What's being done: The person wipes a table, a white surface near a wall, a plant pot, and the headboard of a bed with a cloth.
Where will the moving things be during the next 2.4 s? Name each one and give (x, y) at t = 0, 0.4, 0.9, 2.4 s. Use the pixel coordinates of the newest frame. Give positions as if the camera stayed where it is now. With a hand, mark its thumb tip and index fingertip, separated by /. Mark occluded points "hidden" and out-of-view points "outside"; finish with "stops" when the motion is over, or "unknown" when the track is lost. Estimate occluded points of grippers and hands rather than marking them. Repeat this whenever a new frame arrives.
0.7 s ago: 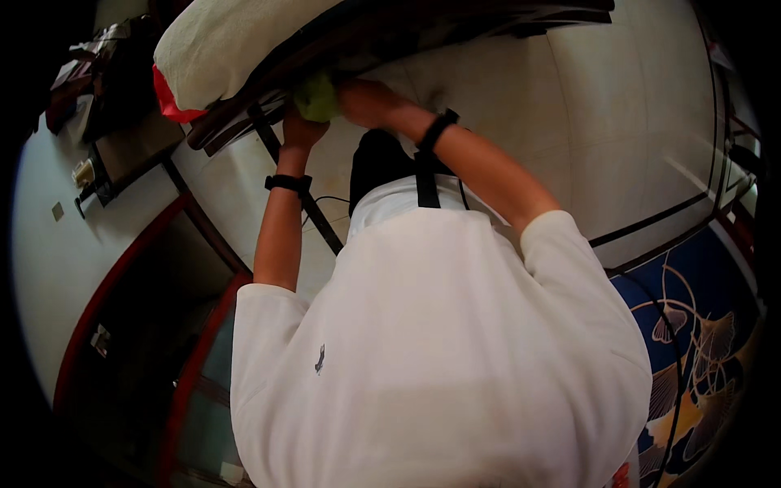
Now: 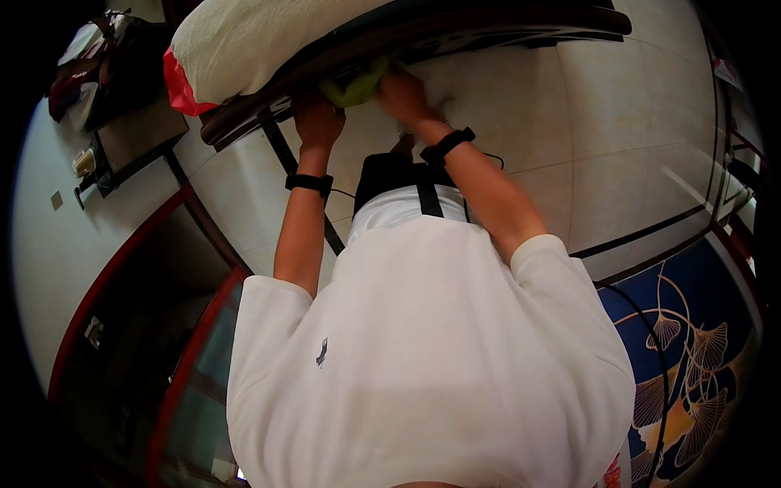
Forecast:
green cloth: (356, 88) (370, 78) (401, 75) (466, 53)
left hand: (336, 97)/(320, 74) (354, 93)/(331, 62) (393, 88)/(388, 67) (464, 64)/(456, 37)
right hand: (376, 81)/(376, 63) (388, 81)/(392, 68) (403, 72)/(406, 53) (465, 60)/(460, 42)

